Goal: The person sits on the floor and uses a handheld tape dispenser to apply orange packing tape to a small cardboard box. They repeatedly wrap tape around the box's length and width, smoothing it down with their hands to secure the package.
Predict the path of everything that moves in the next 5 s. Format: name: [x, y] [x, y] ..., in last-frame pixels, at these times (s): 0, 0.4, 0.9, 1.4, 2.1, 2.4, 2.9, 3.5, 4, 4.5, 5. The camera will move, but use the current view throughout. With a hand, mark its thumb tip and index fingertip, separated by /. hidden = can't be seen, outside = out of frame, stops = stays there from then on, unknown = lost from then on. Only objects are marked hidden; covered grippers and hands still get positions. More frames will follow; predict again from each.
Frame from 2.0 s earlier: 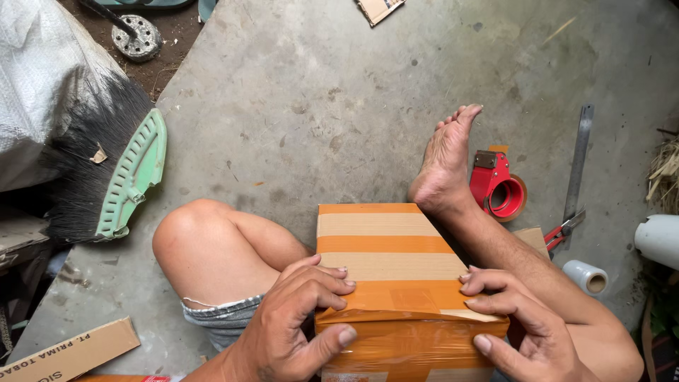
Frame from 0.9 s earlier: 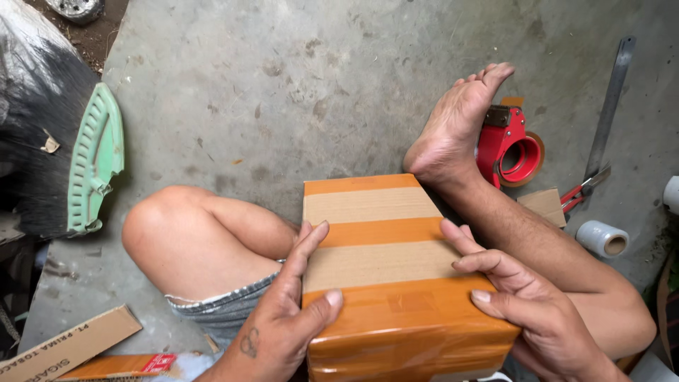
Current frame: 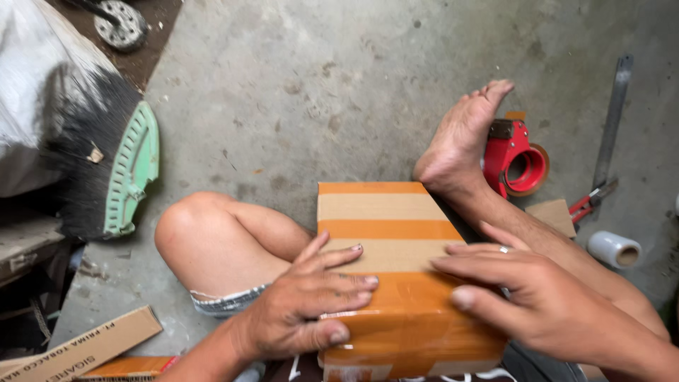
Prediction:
cardboard box with orange tape: [398, 278] [392, 278] [388, 284] [414, 227] [417, 215] [397, 215] [411, 191] [480, 331] [480, 331] [480, 331] [442, 273]
red tape dispenser with orange tape roll: [515, 161] [515, 161] [515, 161] [515, 161] [506, 152] [509, 140] [578, 241] [486, 315] [473, 303] [480, 289] [473, 289]
left hand: [346, 341]/[366, 304] [341, 341]/[357, 307] [301, 262]/[321, 242] [396, 305]/[358, 241] [421, 249]/[391, 119] [404, 250]/[367, 129] [358, 114]/[355, 66] outside [516, 193]/[489, 176] [394, 1]/[359, 17] [379, 0]/[353, 20]
right hand: [459, 300]/[435, 265] [440, 334]/[424, 275] [478, 306]/[477, 248] [437, 164]/[438, 86] [479, 180]/[537, 133] [478, 174]/[521, 125] [552, 302]/[650, 251] [493, 349]/[513, 354] [475, 363]/[513, 280] [500, 351]/[505, 258] [487, 354]/[502, 255]

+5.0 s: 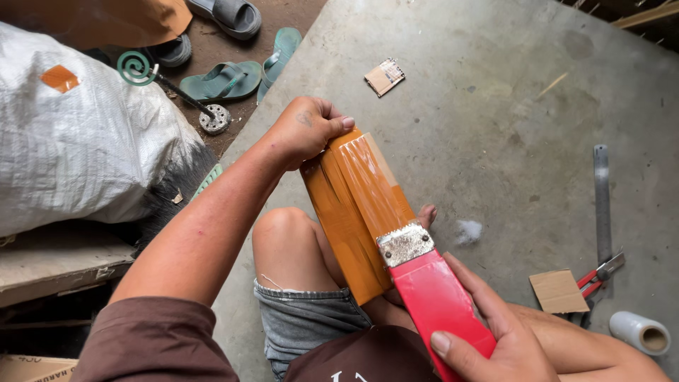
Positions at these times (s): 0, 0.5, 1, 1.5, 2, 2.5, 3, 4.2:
cardboard box with orange tape: [359, 215] [356, 217] [389, 216] [406, 218] [420, 222] [412, 226] [406, 218] [396, 222]
red tape dispenser with orange tape roll: [437, 299] [436, 307] [462, 298] [501, 379] [473, 333] [483, 342] [503, 373] [487, 365]
left hand: [353, 121]/[344, 131] [349, 141]/[353, 133] [337, 268]/[391, 180] [354, 235]/[390, 168] [382, 301]/[416, 186] [423, 289]/[429, 212] [436, 277]/[429, 202] [441, 314]/[441, 313]
right hand: [437, 336]/[445, 260] [438, 351]/[443, 276] [446, 347]/[452, 265] [472, 206]/[426, 211] [457, 370]/[455, 299] [455, 381]/[453, 301] outside/[472, 322] outside/[475, 367]

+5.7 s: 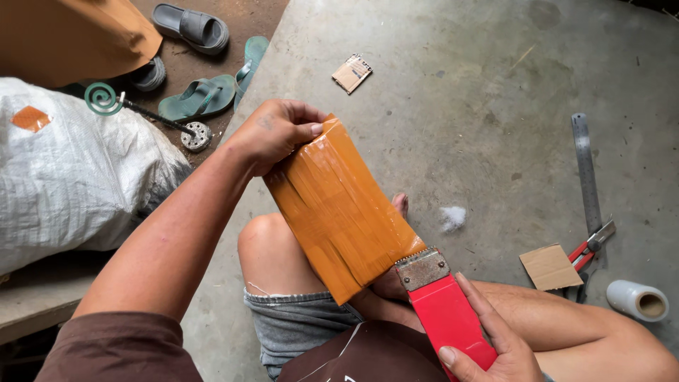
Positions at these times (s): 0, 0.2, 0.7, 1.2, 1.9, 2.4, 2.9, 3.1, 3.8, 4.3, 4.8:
cardboard box with orange tape: [335, 209] [337, 209] [340, 216] [356, 207] [357, 197] [364, 210] [357, 219] [362, 222] [340, 225] [374, 254] [382, 269]
red tape dispenser with orange tape roll: [448, 316] [442, 314] [441, 314] [441, 316] [463, 320] [483, 322] [511, 255] [525, 247] [533, 238] stops
left hand: [324, 126]/[328, 125] [325, 128]/[329, 126] [322, 146]/[331, 130] [396, 300]/[370, 192] [404, 270]/[383, 194] [424, 264]/[388, 197] [418, 277]/[378, 203] [407, 268]/[348, 184] [286, 159]/[274, 147] [300, 260]/[288, 240] [321, 298]/[306, 242]
right hand: [446, 349]/[460, 280] [443, 348]/[458, 279] [438, 349]/[453, 281] [440, 357]/[456, 284] [462, 363]/[477, 290] [471, 333]/[481, 262] [482, 272]/[508, 226] [498, 258]/[518, 221] [490, 256]/[514, 228] [445, 259]/[479, 211] [459, 284]/[466, 237]

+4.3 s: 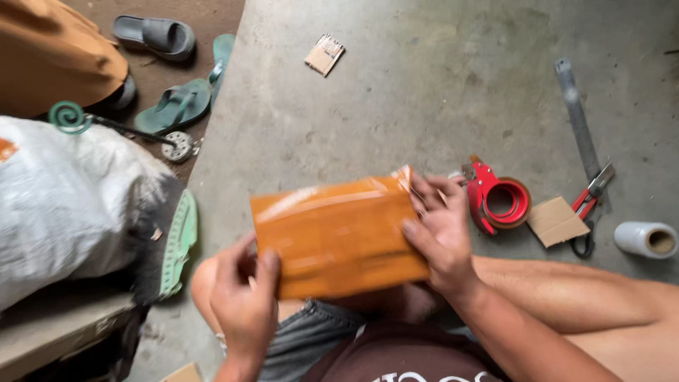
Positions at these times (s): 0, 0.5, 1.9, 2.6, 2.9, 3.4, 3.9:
cardboard box with orange tape: [342, 236] [351, 250] [343, 233] [340, 236] [337, 242] [323, 241] [314, 243]
left hand: [269, 252]/[256, 235] [294, 286]/[272, 234] [311, 232]/[302, 231] [310, 221]/[304, 229] [315, 234]/[313, 237] [314, 231]/[311, 220] [305, 287]/[283, 245]
right hand: [408, 230]/[437, 179] [424, 252]/[427, 206] [418, 203]/[409, 202] [398, 214]/[395, 214] [389, 218]/[379, 179] [323, 280]/[321, 237] [333, 277]/[338, 225]

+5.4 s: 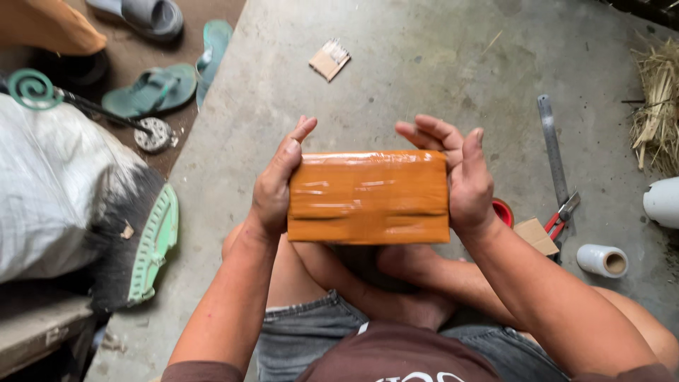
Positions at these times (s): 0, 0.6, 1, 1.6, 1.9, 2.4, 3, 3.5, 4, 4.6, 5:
cardboard box with orange tape: [368, 197] [398, 147] [316, 193] [302, 188] [335, 156] [324, 186] [317, 196] [312, 202] [318, 198] [310, 186] [310, 186]
red tape dispenser with orange tape roll: [499, 214] [499, 214] [499, 214] [499, 214] [499, 214] [499, 214] [499, 214] [499, 214] [467, 215] [439, 214] [414, 226]
left hand: [290, 147]/[313, 126] [300, 83]/[314, 66] [248, 147]/[230, 118] [192, 177]/[189, 145] [246, 172]/[234, 143] [243, 136]/[263, 125] [288, 120]/[273, 105] [285, 126]/[267, 117] [304, 135]/[272, 103] [312, 146]/[304, 114] [351, 246]/[366, 227]
right hand: [477, 131]/[417, 125] [449, 79]/[410, 88] [415, 127]/[376, 109] [404, 156]/[382, 148] [443, 144]/[427, 122] [423, 180]/[415, 170] [416, 223]/[405, 211] [397, 263]/[388, 232] [449, 239]/[480, 205] [445, 262]/[468, 203] [416, 282]/[411, 252]

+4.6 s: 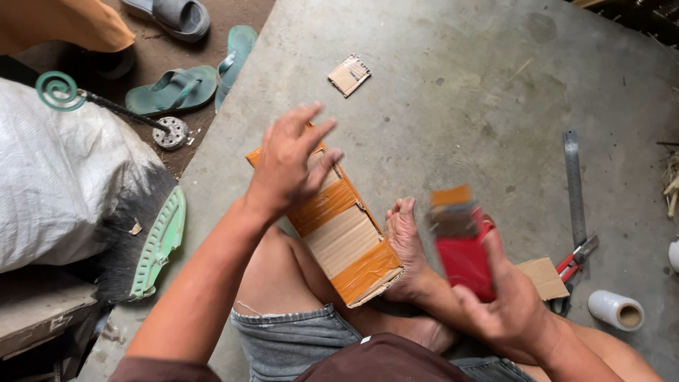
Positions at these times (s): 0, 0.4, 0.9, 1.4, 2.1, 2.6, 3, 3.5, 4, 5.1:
cardboard box with orange tape: [329, 221] [329, 221] [329, 221] [338, 212] [347, 212] [336, 217] [358, 220] [378, 208] [391, 214] [410, 213]
red tape dispenser with orange tape roll: [465, 249] [437, 270] [404, 270] [379, 200] [387, 198] [396, 197] [430, 197] [475, 339] [474, 323] [535, 333]
left hand: [339, 158]/[334, 126] [367, 269]/[385, 252] [322, 152]/[320, 149] [313, 113]/[304, 121] [312, 114]/[302, 122] [306, 127]/[301, 121] [333, 120]/[322, 143] [341, 103]/[325, 124] [342, 100]/[320, 126] [385, 291]/[404, 243]
right hand: [464, 293]/[498, 237] [430, 314]/[429, 288] [405, 307]/[407, 228] [364, 222]/[364, 181] [359, 225]/[370, 179] [358, 230]/[368, 181] [368, 220]/[366, 183] outside/[450, 327] [443, 363]/[440, 308] [449, 354]/[443, 297]

